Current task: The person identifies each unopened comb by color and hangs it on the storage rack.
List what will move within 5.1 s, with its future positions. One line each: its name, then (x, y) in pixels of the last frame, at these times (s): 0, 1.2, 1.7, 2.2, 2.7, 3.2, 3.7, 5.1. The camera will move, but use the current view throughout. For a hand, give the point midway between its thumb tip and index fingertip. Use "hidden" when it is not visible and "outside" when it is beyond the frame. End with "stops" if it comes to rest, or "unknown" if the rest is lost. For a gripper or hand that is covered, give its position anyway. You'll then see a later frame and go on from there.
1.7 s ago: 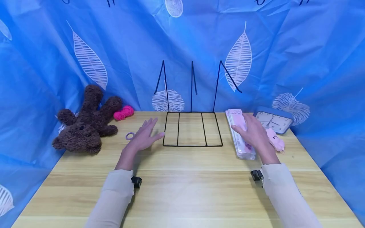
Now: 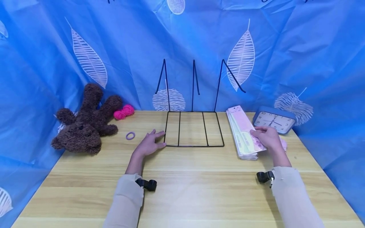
pink comb in clear packaging: (246, 129) (232, 116) (226, 113) (218, 115) (215, 112) (210, 108) (206, 104) (196, 93)
right hand: (254, 130) (245, 124) (241, 124) (235, 125) (232, 122) (224, 117) (218, 113) (205, 103)

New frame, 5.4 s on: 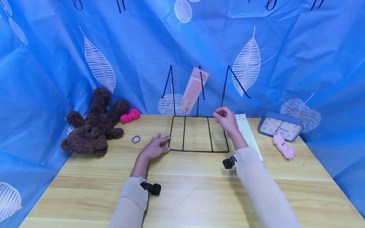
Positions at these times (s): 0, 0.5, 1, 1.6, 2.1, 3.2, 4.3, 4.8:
pale green comb in clear packaging: (247, 134) (247, 134) (247, 134) (247, 138) (251, 137) (266, 119) (255, 121) (247, 112)
right hand: (215, 113) (232, 119) (248, 125) (252, 135) (256, 136) (275, 125) (266, 127) (259, 118)

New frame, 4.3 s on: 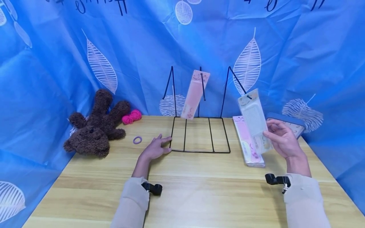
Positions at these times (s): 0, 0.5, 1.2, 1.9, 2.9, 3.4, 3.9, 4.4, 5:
pale green comb in clear packaging: (255, 122) (247, 113) (233, 103) (228, 98) (226, 91) stops
pink comb in clear packaging: (246, 141) (246, 141) (246, 141) (246, 141) (246, 141) (246, 141) (252, 138) (254, 131) (243, 122)
right hand: (267, 128) (260, 118) (241, 111) (236, 106) (248, 120) (252, 132) (256, 136) (260, 130) (253, 122)

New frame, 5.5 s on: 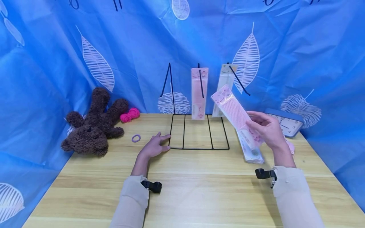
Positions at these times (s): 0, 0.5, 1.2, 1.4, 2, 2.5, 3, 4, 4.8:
pink comb in clear packaging: (238, 117) (232, 118) (224, 116) (223, 114) (216, 108) (208, 103) (203, 98) (198, 95) (197, 94)
right hand: (248, 117) (244, 119) (237, 117) (235, 115) (226, 110) (216, 107) (211, 102) (208, 100) (234, 114)

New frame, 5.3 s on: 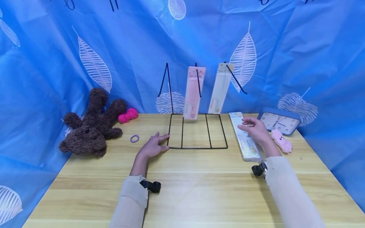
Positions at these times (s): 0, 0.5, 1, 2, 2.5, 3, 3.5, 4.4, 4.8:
pale green comb in clear packaging: (245, 136) (245, 136) (247, 136) (259, 120) (259, 121) (254, 118) (250, 117) (229, 104) (225, 96)
right hand: (242, 122) (247, 128) (253, 131) (267, 118) (269, 123) (265, 120) (261, 118) (238, 107) (232, 100)

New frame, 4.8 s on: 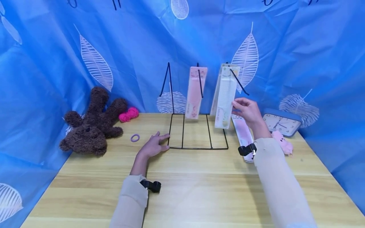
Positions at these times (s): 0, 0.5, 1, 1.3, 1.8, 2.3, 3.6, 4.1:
pale green comb in clear packaging: (226, 97) (225, 93) (223, 90) stops
pink comb in clear packaging: (244, 134) (244, 134) (244, 134) (244, 134) (244, 134) (246, 136) (254, 124) (248, 120)
right hand: (233, 101) (230, 98) (233, 101) (238, 110) (247, 122) (249, 131) (258, 119) (253, 116)

